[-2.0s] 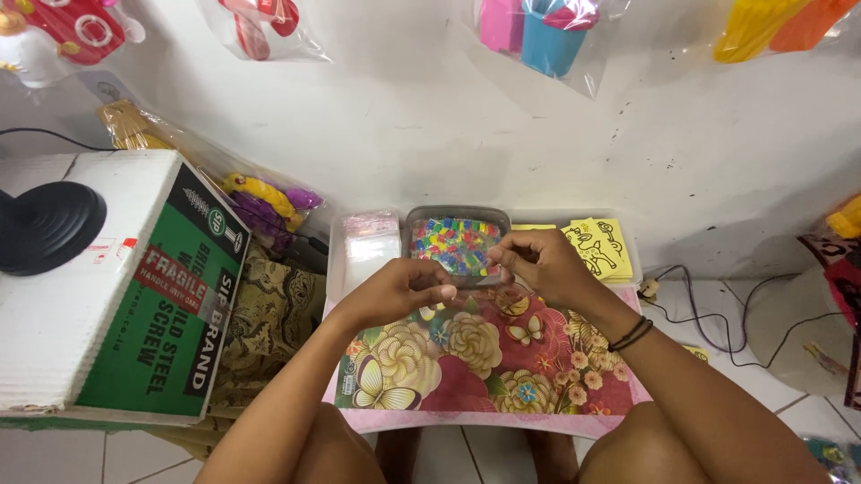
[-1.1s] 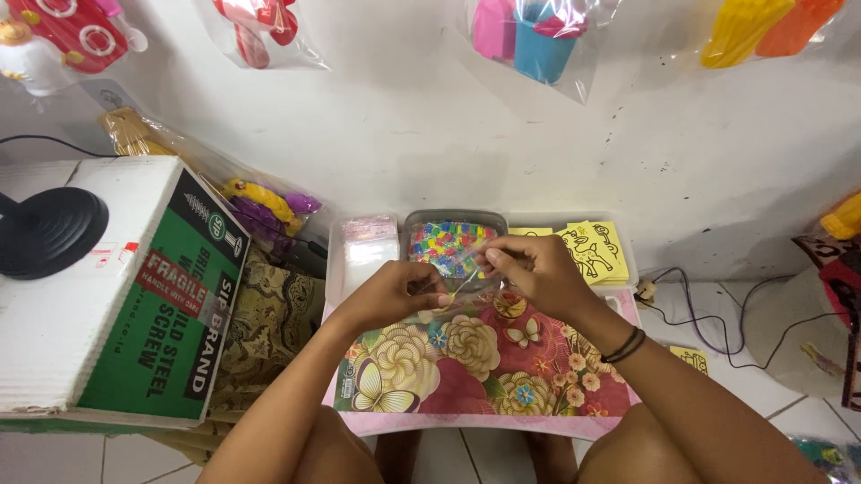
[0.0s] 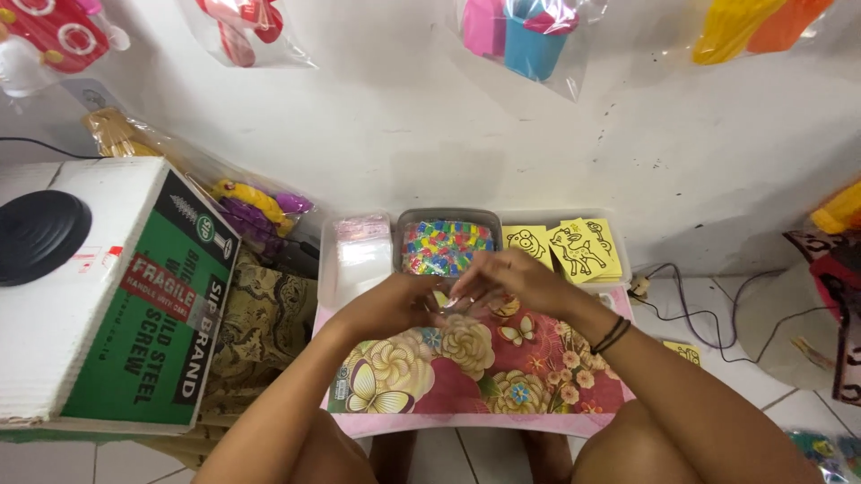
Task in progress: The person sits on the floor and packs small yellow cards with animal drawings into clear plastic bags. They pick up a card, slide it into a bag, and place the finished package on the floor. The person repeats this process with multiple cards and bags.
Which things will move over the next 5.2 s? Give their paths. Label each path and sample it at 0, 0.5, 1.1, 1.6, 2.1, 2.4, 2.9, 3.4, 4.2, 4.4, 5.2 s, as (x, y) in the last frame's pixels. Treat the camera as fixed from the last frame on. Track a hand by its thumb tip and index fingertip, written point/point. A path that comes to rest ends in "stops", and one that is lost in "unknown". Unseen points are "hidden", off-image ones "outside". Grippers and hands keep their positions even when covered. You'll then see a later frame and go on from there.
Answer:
clear plastic bag: (451, 305) (447, 298) (442, 299) (436, 300) (438, 295) (438, 289) (438, 290) (439, 294) (432, 298) (433, 302) (434, 306)
yellow card with deer drawing: (583, 249) (583, 249) (581, 246) (567, 229) (477, 250) (475, 242) (467, 251) (434, 265) (439, 280) stops
left hand: (445, 326)/(456, 293) (425, 322)/(433, 293) (417, 323)/(423, 291) (413, 323)/(419, 291) (416, 322)/(424, 288) (418, 318)/(425, 285) (424, 304)/(433, 268) (432, 300)/(440, 271) (426, 271)/(435, 291) (428, 277)/(436, 298) (431, 283)/(448, 294)
right hand: (473, 255)/(452, 287) (543, 269)/(535, 248) (571, 273)/(569, 238) (595, 228)/(583, 204) (522, 240)/(531, 208) (519, 235)/(518, 215) (515, 244)/(523, 230) (500, 252)/(503, 228) (500, 262)/(494, 233) (500, 265)/(493, 242) (494, 271)/(498, 249)

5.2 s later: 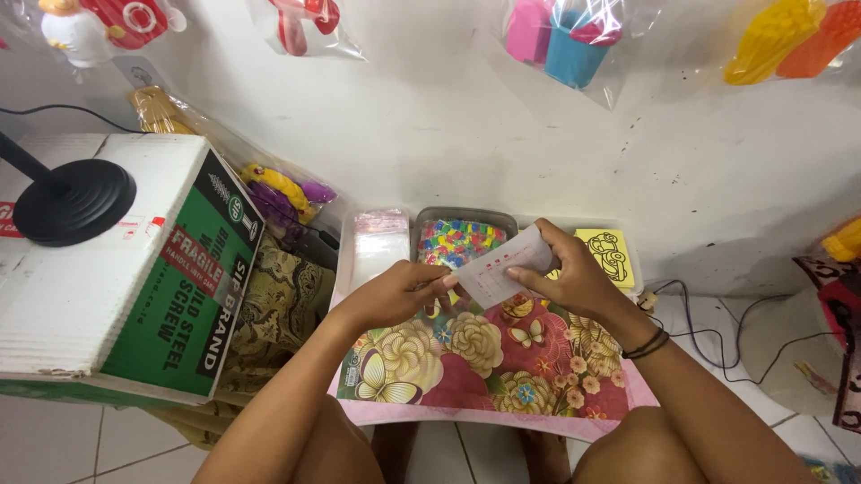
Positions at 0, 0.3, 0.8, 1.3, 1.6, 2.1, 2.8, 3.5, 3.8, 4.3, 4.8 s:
clear plastic bag: (456, 302) (457, 306) (456, 307) (457, 311) (459, 311) (458, 310) (472, 305) (455, 285) stops
yellow card with deer drawing: (504, 268) (507, 275) (506, 273) (507, 275) (506, 276) (503, 284) (498, 288) (485, 253) (486, 255) (481, 261) (478, 268)
left hand: (455, 280)/(469, 292) (455, 284)/(469, 293) (458, 289)/(476, 288) (457, 291)/(469, 297) (459, 294)/(464, 302) (452, 281)/(451, 311) (449, 293)/(451, 286) (443, 273)/(437, 273) stops
right hand: (515, 274)/(519, 253) (513, 279)/(523, 268) (514, 275)/(503, 260) (517, 273)/(503, 259) (515, 278)/(502, 264) (523, 286)/(503, 279) (513, 303)/(495, 294) (533, 251)/(518, 217) (533, 251)/(518, 221) (528, 257)/(512, 228) (525, 260)/(507, 232)

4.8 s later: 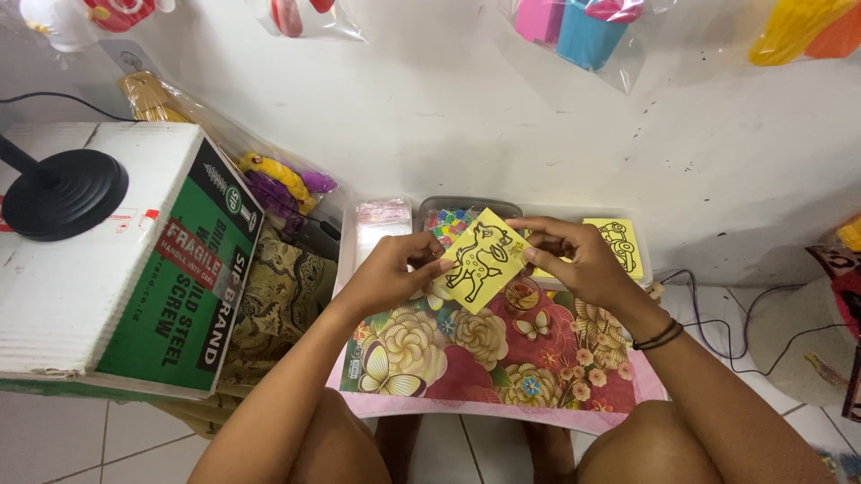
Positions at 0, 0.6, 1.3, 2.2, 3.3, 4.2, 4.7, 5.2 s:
yellow card with deer drawing: (482, 259) (479, 266) (475, 275) (468, 287) (459, 299) stops
left hand: (447, 264)/(445, 266) (449, 265)/(447, 264) (455, 272)/(450, 271) (458, 275)/(450, 275) (458, 276)/(450, 276) (457, 273)/(454, 272) (458, 274)/(455, 274) (449, 282)/(448, 279)
right hand: (530, 252)/(511, 222) (532, 247)/(510, 232) (514, 273)/(499, 233) (516, 270)/(497, 246) (505, 279)/(486, 272) (500, 291)/(483, 270) (505, 291)/(486, 277) (511, 272)/(492, 226)

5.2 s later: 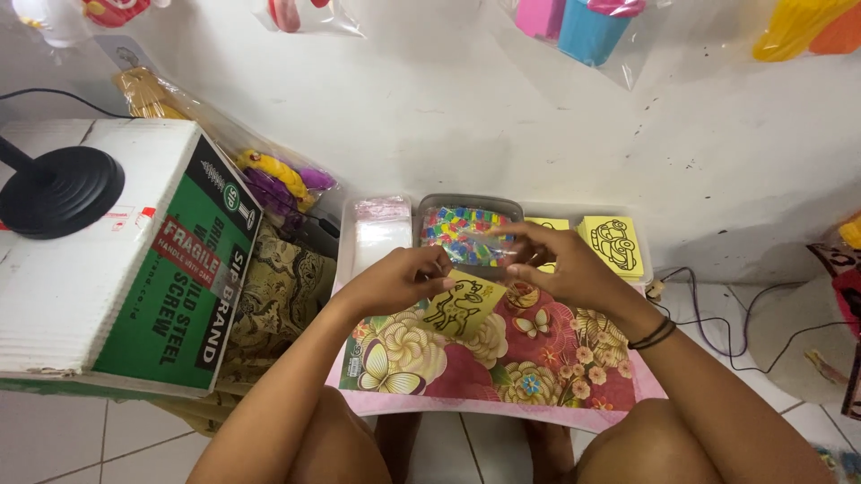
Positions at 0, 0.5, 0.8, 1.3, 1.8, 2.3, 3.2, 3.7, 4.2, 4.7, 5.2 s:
clear plastic bag: (468, 286) (475, 268) (476, 246) (472, 248) (460, 251) (457, 257) (458, 263) (462, 272) (469, 282) (468, 286) (467, 269)
yellow card with deer drawing: (461, 304) (474, 282) (477, 264) (474, 266) (457, 266) (452, 271) (452, 279) (454, 287) (459, 299) (458, 302) (462, 283)
thin small stick: hidden hidden hidden hidden hidden hidden hidden (535, 224) (511, 262) (502, 274) hidden
left hand: (448, 282)/(447, 278) (445, 271)/(448, 265) (451, 252)/(452, 245) (450, 263)/(456, 242) (433, 259)/(435, 244) (433, 268)/(430, 246) (429, 268)/(438, 256) (432, 279)/(438, 263) (440, 286)/(442, 270) (441, 288)/(443, 274) (438, 276)/(439, 259)
right hand: (511, 271)/(492, 225) (519, 261)/(521, 187) (512, 268)/(505, 202) (508, 270)/(503, 209) (530, 265)/(518, 256) (546, 301)/(524, 294) (542, 295)/(533, 300) (545, 224)/(539, 217) (529, 245)/(524, 243) (515, 263)/(507, 261) (536, 229)/(503, 213)

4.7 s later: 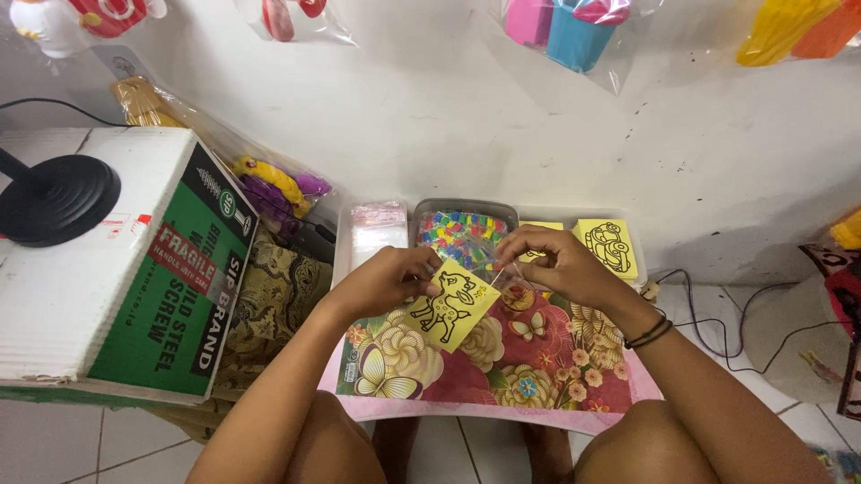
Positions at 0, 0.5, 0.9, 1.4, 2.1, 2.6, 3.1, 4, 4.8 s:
clear plastic bag: (463, 289) (463, 272) (458, 245) (461, 244) (448, 244) (445, 271) (439, 269) (445, 277) (460, 307)
yellow card with deer drawing: (453, 305) (457, 287) (459, 263) (462, 261) (446, 261) (436, 286) (433, 283) (434, 294) (451, 320)
small multicolored packet: hidden hidden hidden hidden hidden hidden hidden (497, 239) (478, 297)
left hand: (436, 291)/(438, 277) (433, 279)/(434, 263) (436, 261)/(428, 242) (442, 260)/(433, 241) (425, 257)/(421, 241) (417, 277)/(420, 261) (415, 270)/(420, 259) (417, 284)/(420, 267) (438, 298)/(444, 290)
right hand: (509, 265)/(501, 264) (529, 232)/(497, 216) (507, 265)/(495, 259) (498, 268)/(492, 266) (507, 257)/(495, 247) (512, 285)/(496, 267) (503, 302)/(492, 276) (512, 245)/(507, 224) (491, 282)/(481, 255)

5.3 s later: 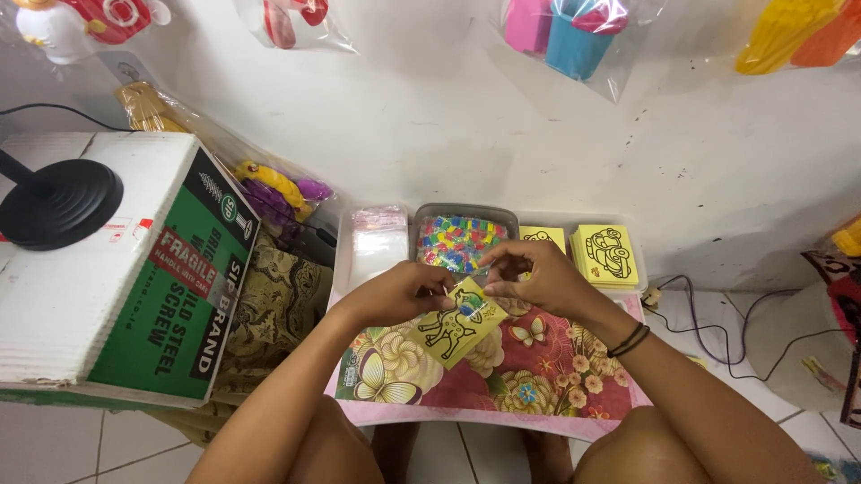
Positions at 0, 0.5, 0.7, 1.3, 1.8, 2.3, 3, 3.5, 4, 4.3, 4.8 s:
clear plastic bag: (465, 313) (467, 312) (472, 323) (488, 310) (492, 308) (494, 306) (468, 252) (461, 242) (464, 237) (465, 250) (471, 260)
yellow card with deer drawing: (457, 323) (457, 322) (465, 334) (474, 319) (478, 316) (480, 315) (465, 266) (462, 257) (464, 255) (465, 251) (472, 263)
small multicolored packet: (471, 305) (468, 306) (473, 319) (468, 311) (459, 314) (463, 309) (452, 276) (455, 273) (458, 270) (459, 268) (465, 276)
left hand: (450, 304)/(455, 300) (452, 303)/(452, 300) (457, 312)/(457, 307) (455, 307)/(454, 304) (459, 303)/(461, 301) (467, 303)/(465, 298) (445, 270)/(441, 257) (453, 264)/(454, 242) (434, 263)/(433, 249) (426, 266)/(431, 247) (436, 275)/(439, 251)
right hand: (485, 293)/(479, 264) (485, 300)/(476, 256) (486, 314)/(473, 291) (479, 303)/(477, 297) (479, 303)/(487, 296) (488, 298)/(494, 293) (546, 216)/(511, 221) (495, 269)/(490, 265) (500, 268)/(494, 265) (506, 265)/(495, 261) (505, 260)/(501, 254)

